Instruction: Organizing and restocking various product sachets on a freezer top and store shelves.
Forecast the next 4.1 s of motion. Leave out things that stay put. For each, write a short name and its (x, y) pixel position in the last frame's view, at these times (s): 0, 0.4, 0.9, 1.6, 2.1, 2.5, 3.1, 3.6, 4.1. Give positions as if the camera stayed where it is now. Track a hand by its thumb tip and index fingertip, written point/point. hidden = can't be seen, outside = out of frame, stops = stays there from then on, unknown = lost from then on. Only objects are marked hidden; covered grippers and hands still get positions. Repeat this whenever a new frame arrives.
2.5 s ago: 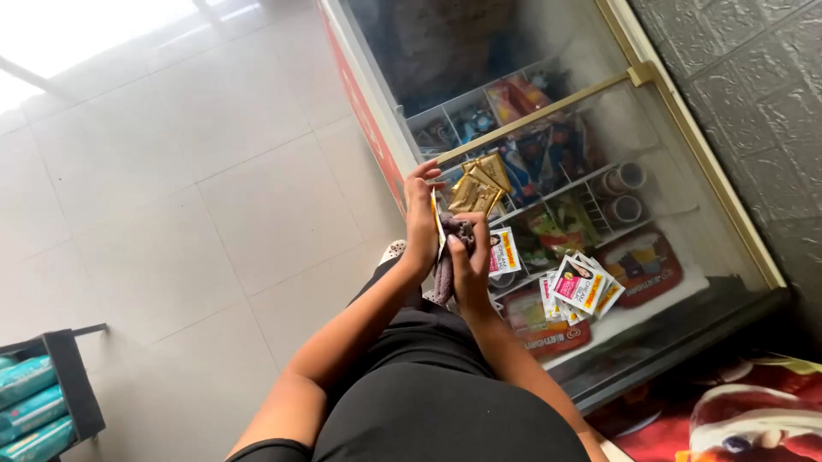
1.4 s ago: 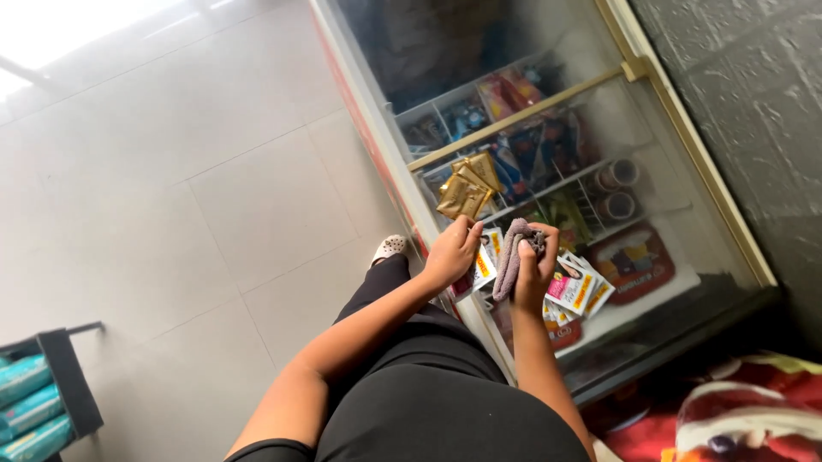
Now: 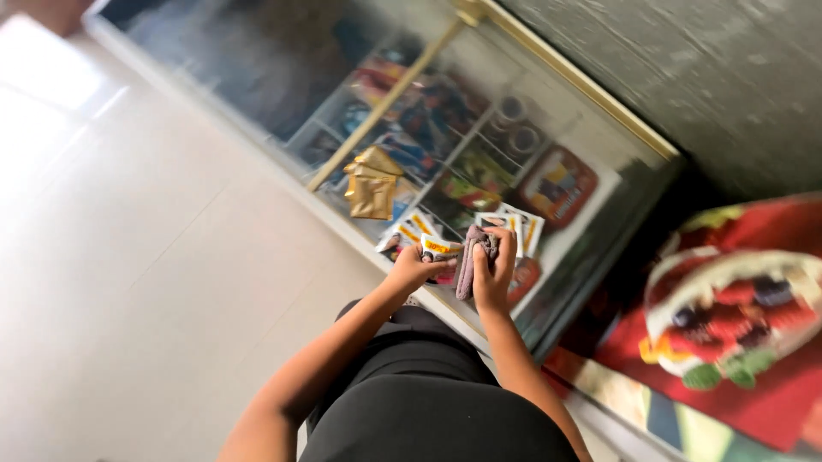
mauve cleaning cloth: (471, 258) (327, 295) (266, 418) outside (234, 452) (240, 444) (279, 437) outside outside
white and pink conditioner sachet: (439, 249) (296, 321) outside outside outside outside outside outside outside
left hand: (452, 265)/(451, 253) (308, 312)/(324, 275) (256, 443)/(240, 400) outside/(229, 458) outside/(238, 441) outside/(238, 442) outside outside outside
right hand: (478, 246)/(487, 235) (317, 285)/(319, 266) (260, 419)/(255, 400) (216, 460)/(211, 447) (231, 455)/(232, 440) (240, 448)/(238, 435) (264, 423)/(254, 415) outside outside

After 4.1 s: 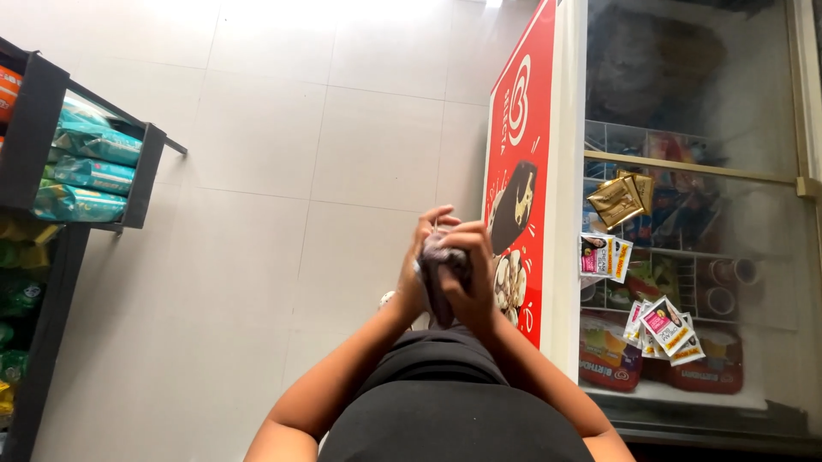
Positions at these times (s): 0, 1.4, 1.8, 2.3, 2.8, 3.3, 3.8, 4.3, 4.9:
mauve cleaning cloth: (439, 275) (725, 317) (713, 382) (689, 363) (689, 312) (682, 348) (699, 346) (653, 253) (508, 276)
white and pink conditioner sachet: (424, 259) (608, 244) (607, 253) stops
white and pink conditioner sachet: (667, 325) (667, 325) (667, 325) (634, 329) (636, 326) (639, 322) (642, 318) (594, 246) (471, 256)
left hand: (424, 230)/(449, 209) (642, 223)/(646, 204) (657, 311)/(679, 294) (632, 317)/(658, 310) (628, 318)/(635, 314) (638, 323)/(639, 313) (642, 316)/(642, 305) (601, 233)/(599, 216) (472, 267)/(481, 259)
right hand: (444, 265)/(446, 243) (756, 319)/(759, 316) (746, 395)/(750, 399) (717, 369)/(716, 371) (719, 314)/(719, 311) (708, 349)/(709, 353) (725, 346)/(728, 346) (677, 241)/(675, 233) (503, 278)/(509, 255)

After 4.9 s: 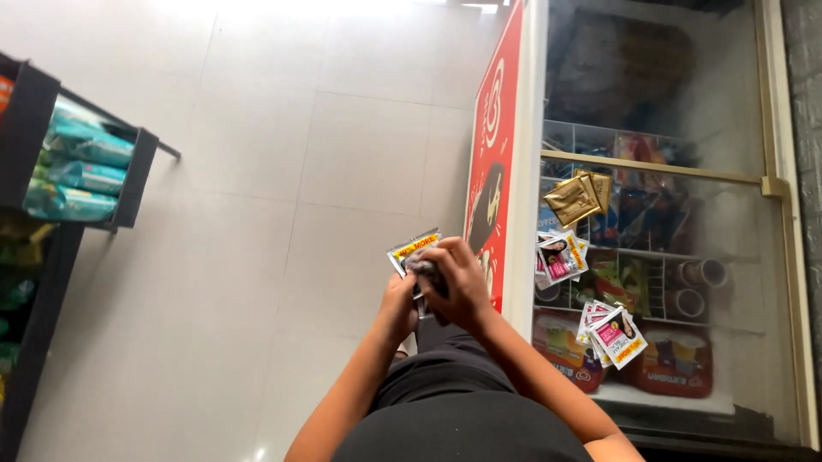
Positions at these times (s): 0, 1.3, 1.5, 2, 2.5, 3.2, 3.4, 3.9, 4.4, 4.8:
mauve cleaning cloth: (428, 273) (409, 330) (401, 333) (452, 336) (420, 350) (400, 367) (403, 338) (388, 368) (433, 382) (506, 338)
white and pink conditioner sachet: (415, 257) (436, 357) (427, 349) (402, 328) (384, 304) (429, 316) (450, 328) (435, 312) (425, 303) (479, 272)
left hand: (413, 267)/(424, 259) (400, 328)/(415, 303) (383, 318)/(417, 296) (390, 310)/(397, 313) (339, 308)/(365, 286) (368, 312)/(405, 287) (400, 319)/(421, 300) (371, 326)/(405, 311) (388, 286)/(402, 286) (468, 258)/(466, 254)
right hand: (425, 276)/(427, 252) (398, 316)/(400, 299) (394, 321)/(396, 308) (432, 315)/(425, 303) (409, 333)/(403, 317) (391, 365)/(385, 343) (397, 328)/(394, 309) (384, 358)/(375, 340) (423, 356)/(418, 339) (493, 309)/(488, 290)

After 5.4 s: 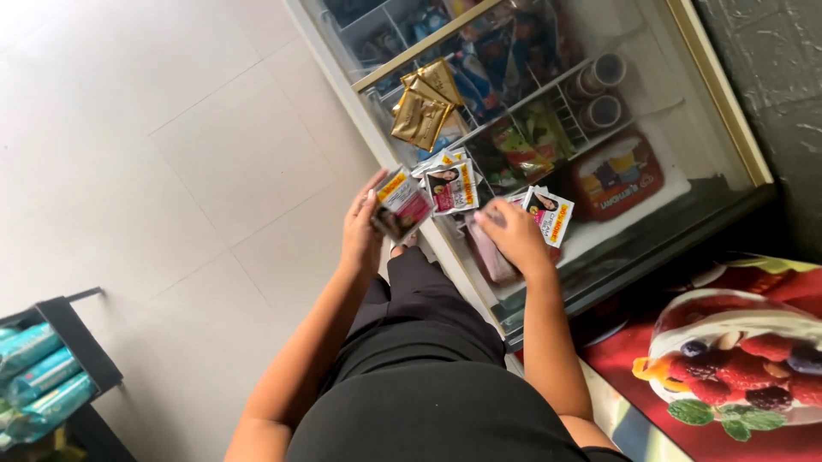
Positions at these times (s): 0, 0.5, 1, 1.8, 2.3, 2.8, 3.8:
mauve cleaning cloth: (492, 249) (464, 189) (354, 205) (366, 227) (432, 236) (495, 267) (593, 278)
white and pink conditioner sachet: (402, 205) (448, 190) (352, 162) (355, 180) (420, 225) (466, 191) (463, 173)
left hand: (371, 193)/(382, 174) (450, 199)/(455, 161) (335, 191)/(336, 153) (327, 166)/(355, 146) (407, 171)/(437, 156) (479, 163)/(468, 142) (533, 222)/(544, 214)
right hand: (476, 224)/(493, 222) (489, 158)/(484, 158) (363, 179)/(362, 177) (371, 189)/(362, 188) (435, 201)/(425, 201) (498, 252)/(493, 245) (627, 271)/(623, 267)

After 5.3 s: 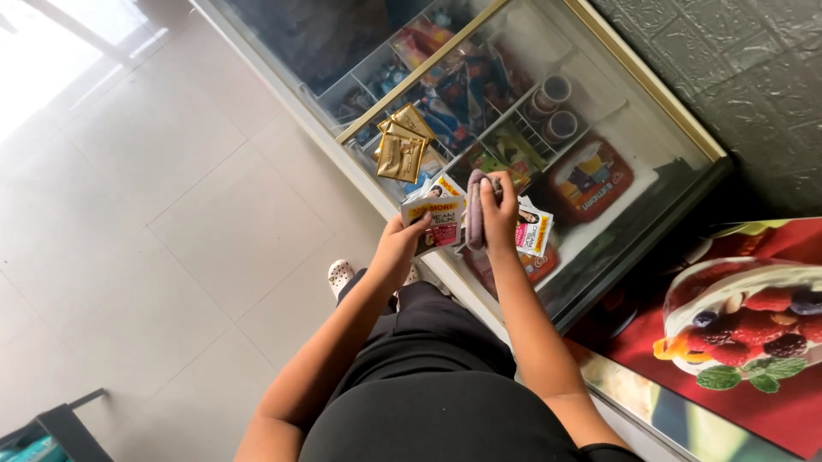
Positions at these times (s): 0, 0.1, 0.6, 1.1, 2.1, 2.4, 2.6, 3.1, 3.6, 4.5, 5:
mauve cleaning cloth: (477, 209) (475, 215) (426, 257) (418, 238) (447, 269) (532, 256) (555, 255) (572, 266) (564, 253) (440, 187) (364, 204)
white and pink conditioner sachet: (435, 223) (433, 225) (405, 209) (384, 207) (411, 212) (452, 208) (455, 203) (448, 207) stops
white and pink conditioner sachet: (530, 231) (530, 231) (530, 231) (530, 231) (530, 231) (530, 231) (530, 231) (537, 228) (506, 260) (429, 188) hidden
left hand: (428, 215)/(438, 205) (434, 222)/(443, 200) (396, 182)/(391, 156) (367, 197)/(373, 180) (370, 201)/(412, 167) (437, 181)/(440, 170) (472, 203)/(463, 191) (541, 244)/(550, 213) (508, 261)/(506, 247) (440, 188)/(437, 159) (348, 205)/(352, 180)
right hand: (485, 181)/(482, 183) (484, 186)/(478, 189) (434, 225)/(429, 215) (425, 202)/(419, 199) (446, 247)/(444, 237) (552, 235)/(547, 233) (582, 240)/(577, 237) (598, 253)/(595, 250) (589, 238)/(584, 236) (444, 161)/(448, 163) (357, 180)/(365, 180)

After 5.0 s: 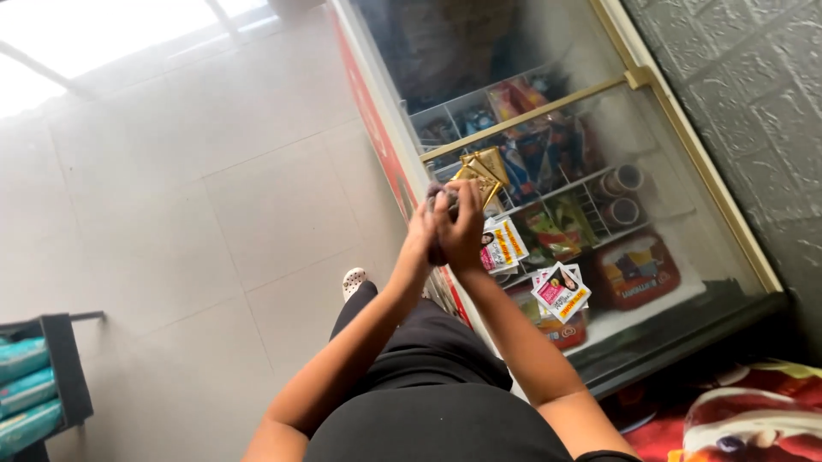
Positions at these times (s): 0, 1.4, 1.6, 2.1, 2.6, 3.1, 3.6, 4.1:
mauve cleaning cloth: (439, 218) (445, 271) (489, 249) (576, 316) (621, 347) (614, 315) (565, 255) (520, 244)
white and pink conditioner sachet: hidden hidden (473, 270) (508, 250) (502, 245) stops
white and pink conditioner sachet: (561, 293) (561, 293) (561, 293) (561, 293) (567, 298) (572, 294) (556, 257) (504, 244)
left hand: (428, 214)/(433, 194) (455, 235)/(467, 215) (467, 238)/(487, 231) (520, 238)/(511, 205) (571, 300)/(592, 280) (579, 295)/(579, 287) (576, 275)/(563, 226) (518, 241)/(509, 219)
right hand: (442, 195)/(447, 197) (453, 250)/(459, 241) (492, 242)/(497, 238) (599, 308)/(596, 303) (655, 348)/(651, 345) (637, 309)/(643, 312) (567, 250)/(560, 252) (528, 236)/(521, 240)

